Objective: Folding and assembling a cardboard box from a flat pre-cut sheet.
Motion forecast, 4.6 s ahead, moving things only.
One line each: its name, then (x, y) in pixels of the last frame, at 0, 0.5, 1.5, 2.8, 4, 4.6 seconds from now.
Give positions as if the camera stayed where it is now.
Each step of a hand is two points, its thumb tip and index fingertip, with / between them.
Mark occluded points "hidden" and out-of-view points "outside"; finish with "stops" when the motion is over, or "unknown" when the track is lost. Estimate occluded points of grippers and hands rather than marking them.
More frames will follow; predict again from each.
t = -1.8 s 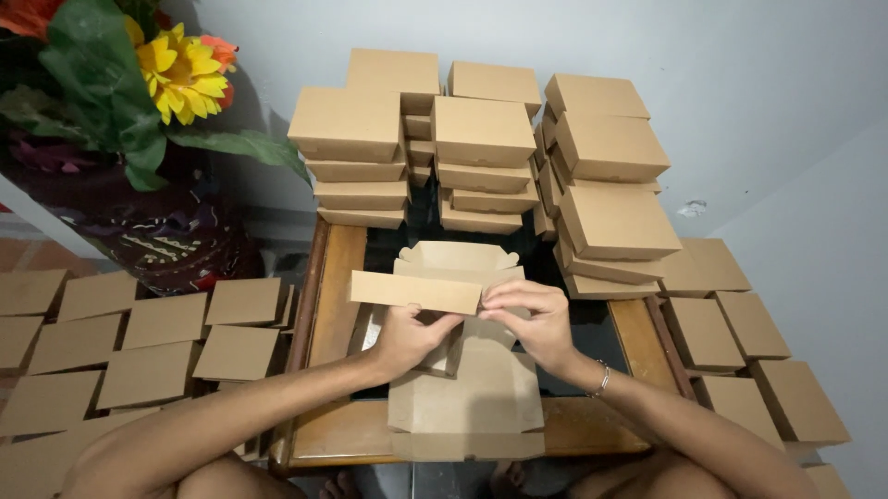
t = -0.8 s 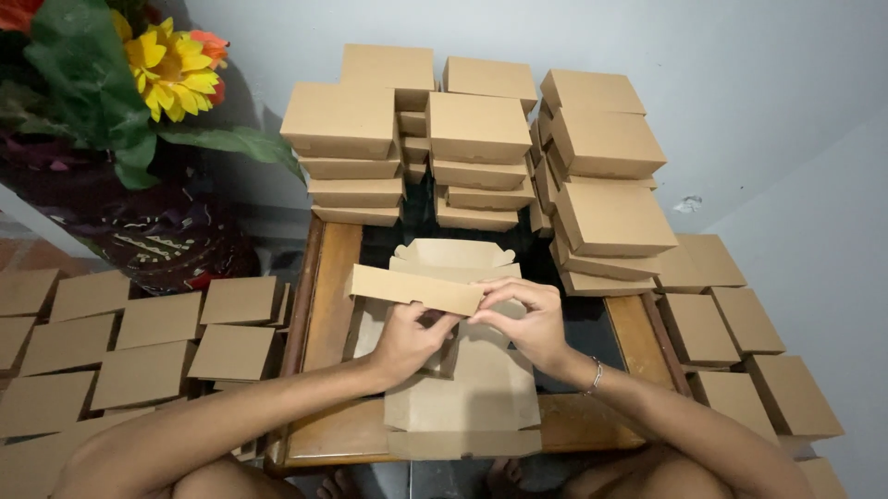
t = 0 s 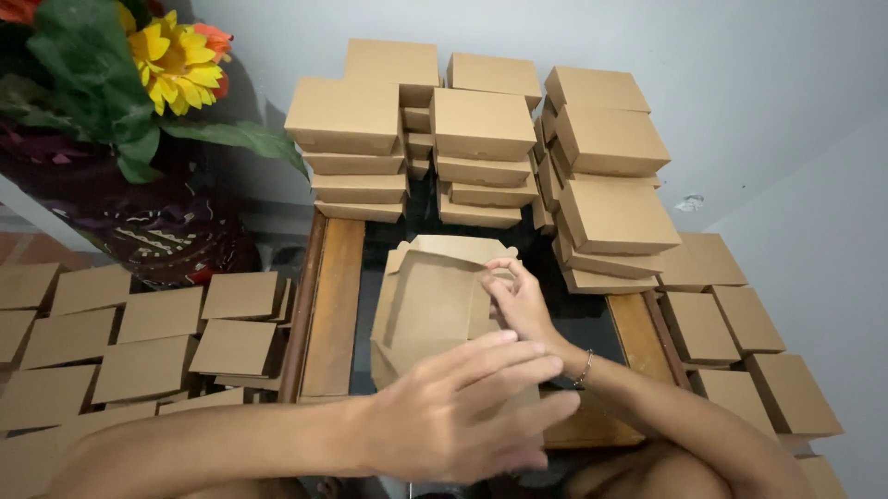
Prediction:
brown folding cardboard box: (437, 308) (478, 335) (491, 359) (476, 335) (464, 297) (459, 288)
left hand: (545, 449)/(567, 403) (460, 272)/(422, 227) (477, 316)/(471, 276) (469, 319)/(465, 245) (483, 333)/(486, 292) (483, 347)/(463, 348)
right hand: (486, 281)/(486, 269) (486, 288)/(481, 285) (482, 298)/(482, 305) (507, 264)/(503, 300) (475, 332)/(460, 332) (488, 344)/(487, 352)

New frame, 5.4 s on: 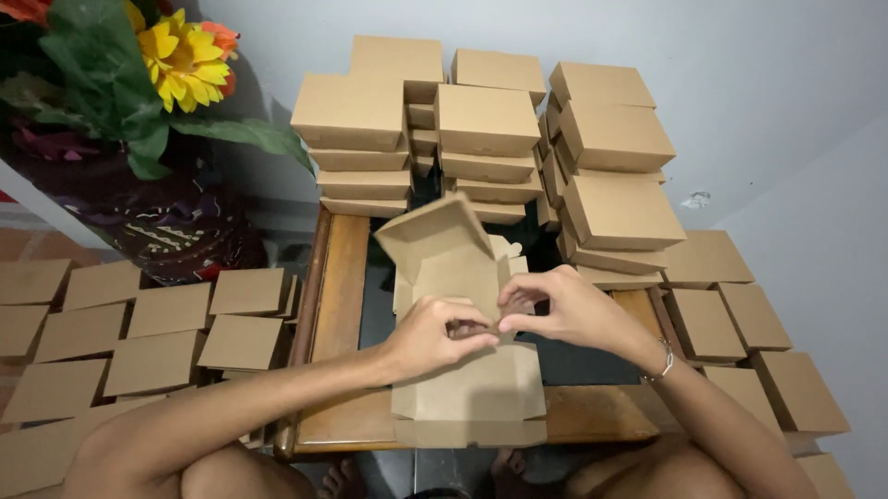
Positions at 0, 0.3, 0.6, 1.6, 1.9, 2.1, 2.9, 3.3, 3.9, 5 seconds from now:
brown folding cardboard box: (444, 270) (432, 278) (425, 290) (438, 288) (439, 284) (438, 282) (435, 285) (437, 285) (438, 285) (428, 285)
left hand: (490, 340)/(491, 333) (491, 334)/(495, 321) (495, 327)/(494, 324) (492, 304)/(496, 298) (497, 303)/(501, 300) (495, 294)/(500, 289) (493, 300)/(494, 297) (490, 298)/(495, 297) stops
right hand: (501, 328)/(503, 311) (495, 320)/(495, 296) (507, 295)/(483, 291) (496, 294)/(492, 285) (510, 284)/(512, 288) (509, 280)/(512, 282) (501, 296)/(504, 302) (503, 296)/(500, 297) (498, 297)/(498, 301) (499, 297)/(490, 298)

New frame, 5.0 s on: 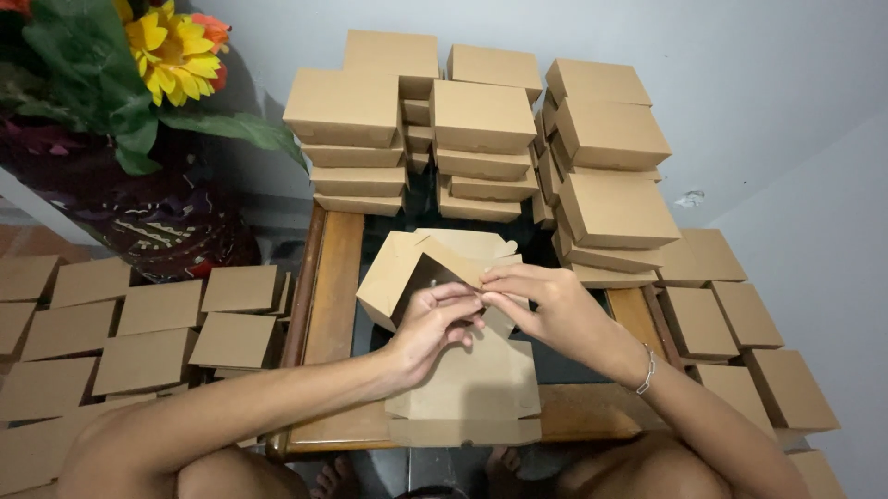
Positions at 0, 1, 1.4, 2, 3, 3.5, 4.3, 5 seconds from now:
brown folding cardboard box: (425, 283) (427, 280) (429, 276) (434, 305) stops
left hand: (480, 301)/(486, 293) (475, 291)/(483, 281) (473, 286)/(483, 276) (448, 383)/(496, 341) (464, 378)/(483, 360) (477, 388)/(488, 363) (475, 398)/(488, 365) (483, 411)/(504, 389)
right hand: (495, 295)/(487, 296) (491, 290)/(475, 292) (482, 294)/(475, 286) (482, 287)/(475, 281) (479, 283)/(487, 286) (485, 290)/(486, 294) (484, 291)/(490, 295) (484, 285)/(496, 293)

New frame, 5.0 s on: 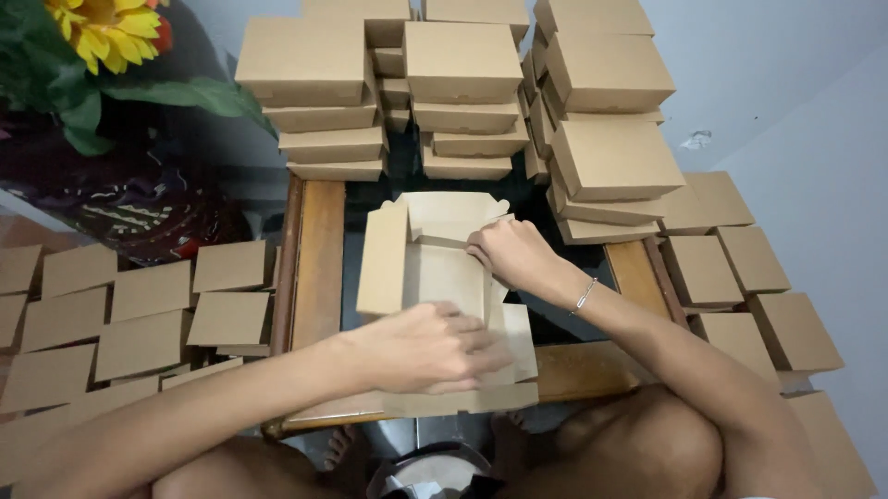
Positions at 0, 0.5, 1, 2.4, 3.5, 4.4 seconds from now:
brown folding cardboard box: (425, 274) (435, 276) (440, 283) (452, 257) (452, 268) (430, 287)
left hand: (472, 380)/(493, 356) (394, 356)/(412, 213) (416, 343)/(436, 227) (445, 326)/(432, 209) (450, 310)/(452, 265) (410, 229)/(409, 220)
right hand: (472, 247)/(486, 254) (481, 247)/(482, 246) (478, 251)/(479, 254) (494, 330)/(457, 181) (476, 360)/(457, 210) (436, 383)/(422, 250)

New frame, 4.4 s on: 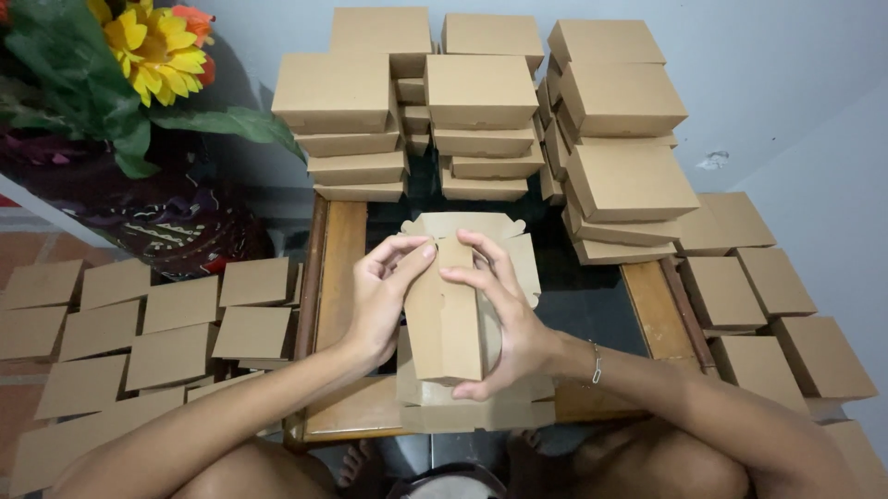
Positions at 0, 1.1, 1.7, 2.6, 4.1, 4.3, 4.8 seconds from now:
brown folding cardboard box: (447, 308) (456, 290) (460, 300) (446, 260) (456, 272) (454, 273) (446, 276)
left hand: (428, 250)/(427, 241) (414, 245)/(430, 218) (430, 253)/(440, 239) (435, 254)/(396, 212) (449, 316)/(397, 222) (443, 316)/(394, 222) (446, 318)/(384, 211)
right hand: (452, 404)/(440, 272) (465, 352)/(453, 228) (476, 369)/(453, 226) (461, 278)/(481, 204) (441, 309)/(419, 277) (428, 312)/(400, 284) (411, 289)/(413, 285)

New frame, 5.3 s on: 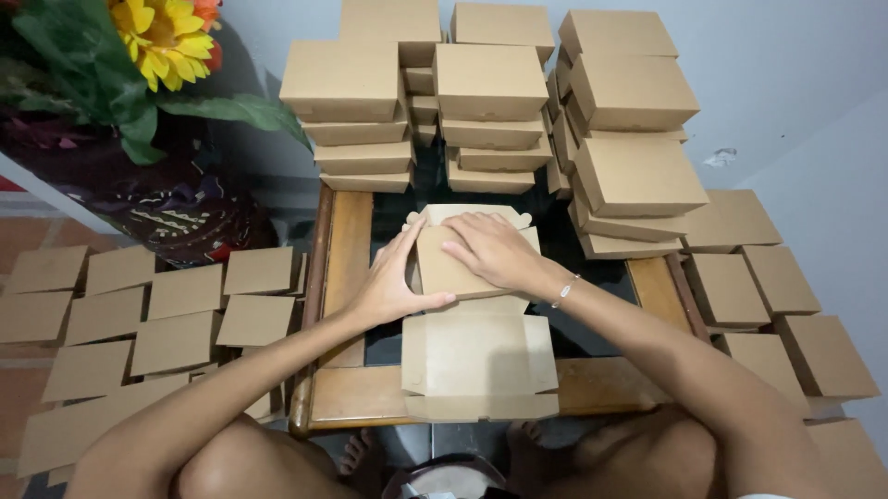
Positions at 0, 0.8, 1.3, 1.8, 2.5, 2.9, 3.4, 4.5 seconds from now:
brown folding cardboard box: (466, 261) (473, 266) (472, 271) (473, 256) (473, 240) (562, 172) (686, 167) (688, 168)
left hand: (453, 300)/(424, 215) (459, 286)/(424, 200) (461, 313)/(466, 262) (463, 287)/(417, 194) (437, 268)/(457, 250) (559, 243)/(550, 156) (692, 174)/(654, 122) (623, 158)/(586, 185)
right hand: (446, 246)/(441, 228) (485, 278)/(491, 214) (501, 339)/(485, 254) (496, 289)/(491, 225) (499, 273)/(509, 220) (583, 220)/(615, 173) (703, 207)/(740, 166) (783, 173)/(721, 187)

